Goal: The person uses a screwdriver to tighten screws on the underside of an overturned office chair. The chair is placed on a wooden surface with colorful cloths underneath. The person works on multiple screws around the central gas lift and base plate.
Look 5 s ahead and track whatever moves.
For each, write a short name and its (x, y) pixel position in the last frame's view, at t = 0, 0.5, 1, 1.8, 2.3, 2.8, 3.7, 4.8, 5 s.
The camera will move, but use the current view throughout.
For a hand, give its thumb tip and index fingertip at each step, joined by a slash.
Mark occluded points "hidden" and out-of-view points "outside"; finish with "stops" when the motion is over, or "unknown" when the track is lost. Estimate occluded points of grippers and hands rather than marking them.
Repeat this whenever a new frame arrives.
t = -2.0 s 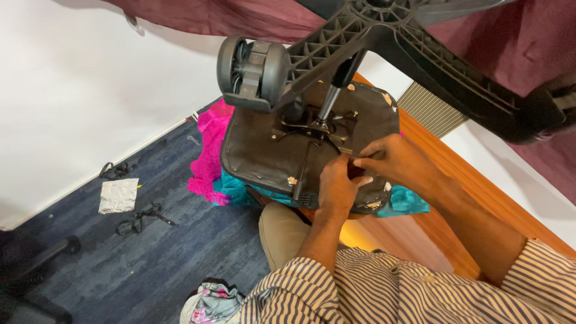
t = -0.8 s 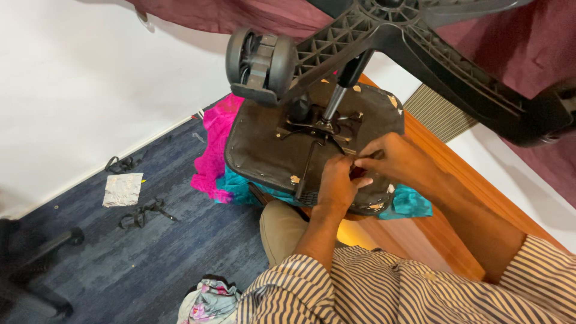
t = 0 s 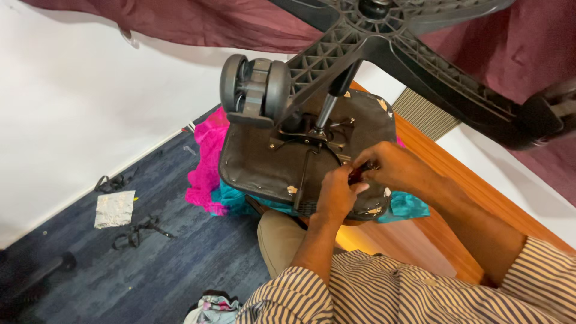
right hand: (360, 177)/(352, 165) (357, 175)/(351, 164) (367, 175)/(364, 170) (365, 181)/(350, 173) (373, 179)/(350, 160) (362, 180)/(352, 168) (367, 178)/(373, 172) (367, 178)/(373, 174) (361, 179)/(354, 161)

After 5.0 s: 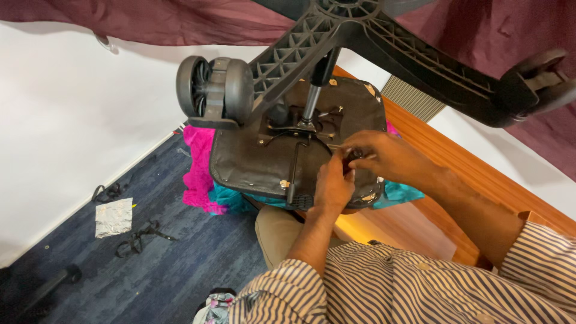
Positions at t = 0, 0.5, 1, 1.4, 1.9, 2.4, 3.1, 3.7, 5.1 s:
red-handled screwdriver: (349, 159) (343, 163) (342, 162) (345, 161) (342, 156) (344, 161) (343, 158) (345, 161) (403, 177)
black wheeled office chair: (307, 121) (307, 121) (307, 121) (307, 121) (307, 121) (307, 121) (307, 121) (287, 113) (298, 121)
left hand: (353, 170)/(348, 149) (350, 163)/(348, 152) (350, 167)/(340, 157) (352, 171)/(344, 157) (347, 164)/(343, 149) (351, 168)/(348, 157) (354, 171)/(348, 153) (359, 175)/(347, 160) (372, 202)/(379, 186)
right hand: (345, 165)/(338, 147) (341, 164)/(337, 154) (347, 156)/(354, 153) (351, 154)/(357, 150) (341, 165)/(332, 143) (341, 161)/(339, 152) (343, 169)/(331, 152) (348, 160)/(343, 152) (411, 178)/(410, 167)

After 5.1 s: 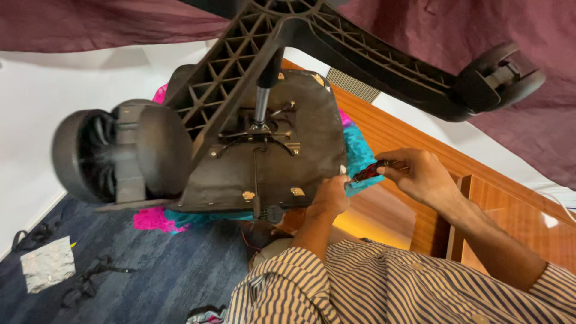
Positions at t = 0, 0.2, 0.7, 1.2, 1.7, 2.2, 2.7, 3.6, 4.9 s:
left hand: (345, 193)/(350, 176) (347, 194)/(350, 176) (352, 180)/(354, 162) (369, 181)/(368, 161) (369, 182)/(362, 163) (373, 185)/(365, 168) (376, 178)/(373, 159) (373, 182)/(368, 168) (369, 185)/(364, 169)
right hand: (381, 171)/(379, 159) (381, 171)/(380, 157) (372, 168)/(375, 166) (375, 182)/(359, 166) (370, 171)/(367, 160) (374, 169)/(375, 164) (375, 174)/(362, 158) (372, 168)/(375, 152) (375, 164)/(373, 159)

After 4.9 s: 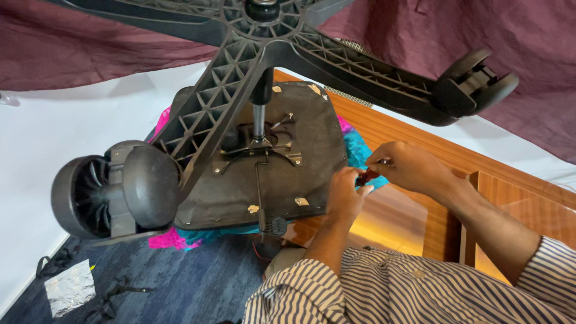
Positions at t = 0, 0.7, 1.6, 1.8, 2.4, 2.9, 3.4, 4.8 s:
left hand: (371, 188)/(364, 172) (366, 187)/(356, 176) (376, 181)/(367, 166) (377, 180)/(367, 169) (376, 180)/(367, 166) (371, 179)/(363, 168) (368, 170)/(364, 162) (369, 178)/(365, 162)
right hand: (373, 168)/(371, 163) (366, 172)/(370, 161) (376, 170)/(370, 156) (368, 164)/(372, 159) (366, 173)/(371, 165) (365, 165)/(384, 166) (363, 170)/(363, 153) (377, 171)/(368, 159)

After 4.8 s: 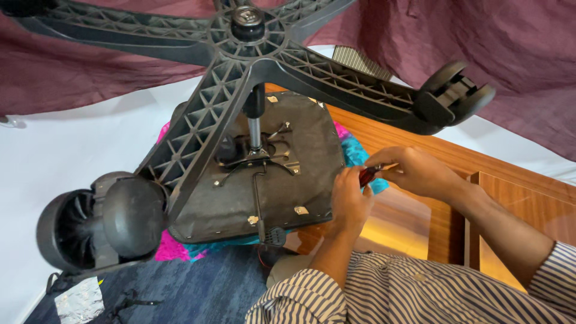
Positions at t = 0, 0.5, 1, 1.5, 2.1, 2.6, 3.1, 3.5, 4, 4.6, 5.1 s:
red-handled screwdriver: (368, 175) (365, 178) (367, 180) (363, 177) (366, 176) (362, 178) (362, 183) (361, 184) (363, 178) (364, 186) (365, 184)
right hand: (374, 177)/(366, 165) (364, 176)/(358, 168) (364, 173)/(378, 169) (365, 170)/(385, 169) (365, 180)/(359, 166) (365, 177)/(364, 168) (366, 176)/(377, 171) (363, 179)/(367, 172) (366, 180)/(369, 169) (362, 190)/(353, 176) (361, 181)/(365, 171)

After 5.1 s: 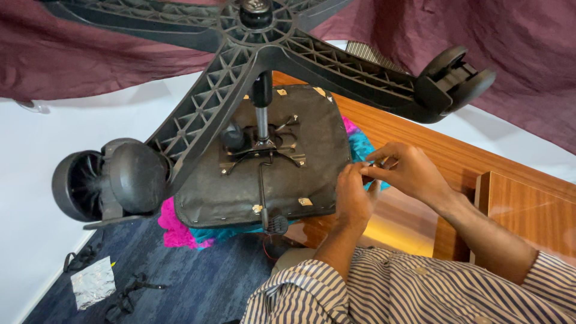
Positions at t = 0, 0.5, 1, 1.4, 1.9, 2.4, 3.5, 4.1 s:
red-handled screwdriver: (370, 174) (367, 175) (368, 173) (366, 162) (371, 168) (375, 167) (297, 164) (292, 169)
black wheeled office chair: (263, 140) (263, 140) (263, 140) (263, 140) (263, 140) (273, 137) (264, 137) (275, 127)
left hand: (376, 178)/(368, 167) (375, 177)/(368, 169) (377, 177)/(372, 164) (375, 175)/(361, 162) (377, 174)/(369, 160) (359, 179)/(364, 169) (281, 198)/(273, 180) (296, 206)/(284, 182)
right hand: (366, 171)/(371, 161) (367, 168)/(384, 165) (372, 171)/(382, 164) (371, 166)/(366, 151) (363, 157)/(379, 147) (372, 153)/(387, 160) (298, 172)/(305, 159) (293, 177)/(292, 162)

